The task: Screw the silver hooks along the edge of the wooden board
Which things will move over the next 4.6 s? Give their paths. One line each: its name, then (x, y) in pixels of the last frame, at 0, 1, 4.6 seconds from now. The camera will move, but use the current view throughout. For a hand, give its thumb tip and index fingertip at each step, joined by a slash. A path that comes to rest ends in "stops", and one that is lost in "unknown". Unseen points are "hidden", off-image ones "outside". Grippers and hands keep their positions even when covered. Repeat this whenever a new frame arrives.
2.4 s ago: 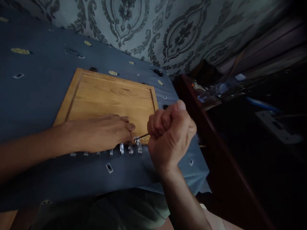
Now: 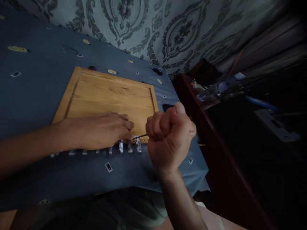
yellow and black screwdriver: (157, 132) (164, 135) (162, 159)
right hand: (165, 96)/(171, 137) (193, 106)/(184, 145) (191, 142)/(181, 174)

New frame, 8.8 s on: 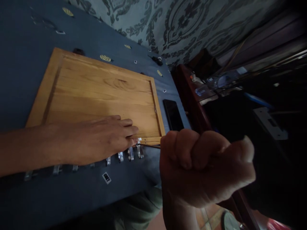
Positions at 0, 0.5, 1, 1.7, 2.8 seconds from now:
yellow and black screwdriver: (175, 151) (176, 151) (171, 145) (171, 150) (171, 149)
right hand: (238, 117)/(218, 166) (234, 145)/(189, 158) unknown

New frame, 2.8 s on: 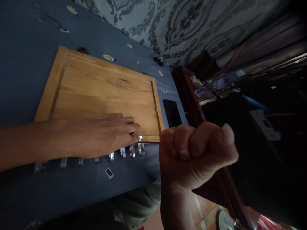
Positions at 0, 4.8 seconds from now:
yellow and black screwdriver: (173, 144) (165, 137)
left hand: (129, 140)/(134, 144) (36, 58)/(45, 57)
right hand: (211, 110)/(203, 154) (189, 104)/(184, 124)

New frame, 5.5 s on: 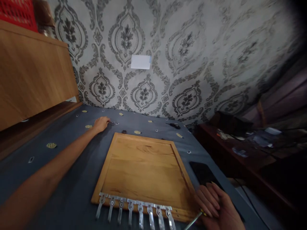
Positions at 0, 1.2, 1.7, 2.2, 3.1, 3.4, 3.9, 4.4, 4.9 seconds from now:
yellow and black screwdriver: (201, 215) outside outside outside outside outside outside outside outside
silver hook: (110, 122) hidden (203, 227) (190, 223) (184, 220) stops
right hand: (207, 180)/(220, 200) (221, 198)/(214, 204) outside/(192, 217) (186, 227)/outside (181, 225)/outside (179, 226)/outside (180, 226)/outside (179, 226)/outside (178, 223)/outside

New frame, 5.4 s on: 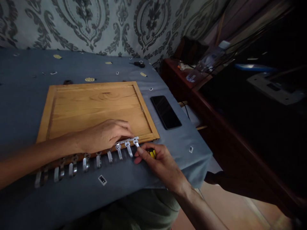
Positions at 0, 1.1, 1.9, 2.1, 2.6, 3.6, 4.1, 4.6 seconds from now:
yellow and black screwdriver: (153, 156) (156, 158) (155, 157) (155, 157) (167, 157) (155, 156) (154, 157) (186, 144)
right hand: (134, 147)/(136, 161) (133, 148)/(139, 158) (134, 148)/(139, 158) (134, 149)/(139, 158) (154, 134)/(157, 153) (136, 148)/(138, 158) (136, 149)/(139, 157) (220, 113)/(213, 153)

